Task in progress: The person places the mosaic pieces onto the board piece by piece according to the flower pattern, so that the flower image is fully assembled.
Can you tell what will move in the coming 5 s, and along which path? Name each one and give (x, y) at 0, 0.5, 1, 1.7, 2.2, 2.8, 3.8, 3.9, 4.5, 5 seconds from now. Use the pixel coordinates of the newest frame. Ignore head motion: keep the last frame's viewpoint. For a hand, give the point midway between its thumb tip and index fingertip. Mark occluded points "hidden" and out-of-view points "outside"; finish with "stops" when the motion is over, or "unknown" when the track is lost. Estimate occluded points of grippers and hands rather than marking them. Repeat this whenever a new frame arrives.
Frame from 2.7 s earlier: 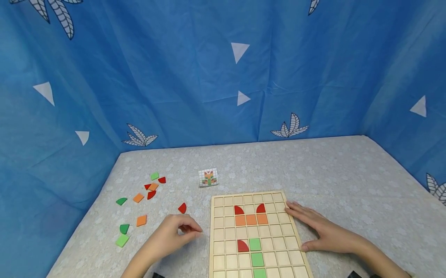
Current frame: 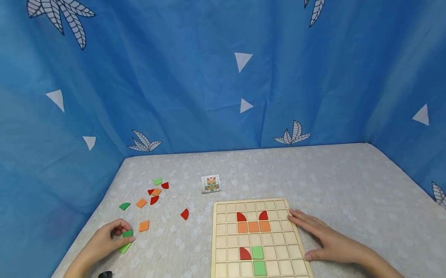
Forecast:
dark green quarter-circle tile: (128, 233) (129, 232) (135, 224) (181, 213) (222, 221) (240, 234) (245, 239) stops
left hand: (129, 239) (130, 234) (132, 220) (178, 212) (220, 220) (238, 235) (243, 241) (243, 241) (243, 239) (236, 225)

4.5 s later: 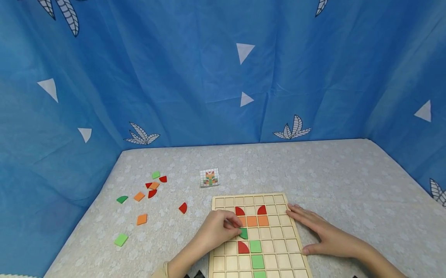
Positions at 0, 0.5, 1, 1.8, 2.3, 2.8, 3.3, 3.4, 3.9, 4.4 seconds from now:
left hand: (242, 234) (235, 221) (172, 188) (123, 197) (121, 200) (118, 200) stops

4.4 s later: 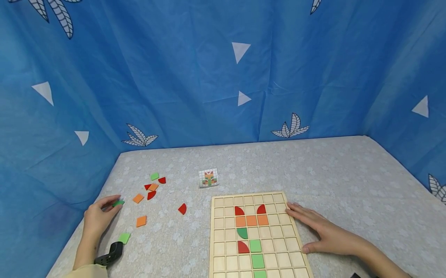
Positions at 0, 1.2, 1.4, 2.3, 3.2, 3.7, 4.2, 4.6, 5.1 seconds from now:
dark green quarter-circle tile: (118, 203) (125, 189) (132, 184) (222, 195) (264, 226) (264, 227) (265, 230) stops
left hand: (116, 204) (124, 189) (130, 183) (223, 197) (266, 229) (265, 229) (266, 231) stops

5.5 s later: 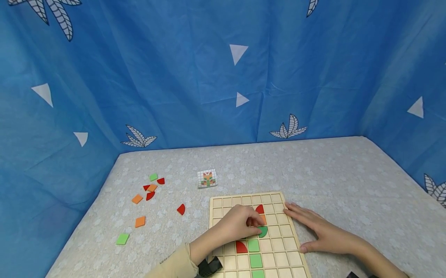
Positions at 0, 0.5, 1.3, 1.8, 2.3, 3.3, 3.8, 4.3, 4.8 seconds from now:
left hand: (264, 234) (265, 236) (267, 230) (214, 206) (160, 200) (120, 237) (121, 239) stops

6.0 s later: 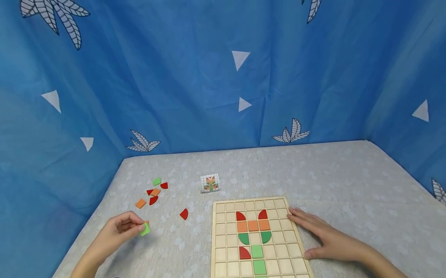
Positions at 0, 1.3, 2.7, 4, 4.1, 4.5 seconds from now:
light green square tile: (145, 229) (221, 233) (233, 253) stops
left hand: (141, 228) (221, 232) (232, 254) (200, 220) (185, 211) (141, 207)

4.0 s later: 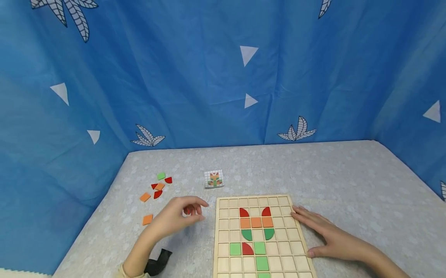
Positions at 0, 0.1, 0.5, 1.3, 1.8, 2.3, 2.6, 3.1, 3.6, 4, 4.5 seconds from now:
orange square tile: (148, 219) (148, 219) (148, 219) (148, 219) (147, 221) (146, 221) (150, 221) (158, 217) (166, 215) (185, 219) (219, 231)
left hand: (204, 215) (189, 206) (146, 201) (147, 222) (146, 224) (145, 224) (147, 222) (154, 216) (163, 215) (183, 219) (216, 232)

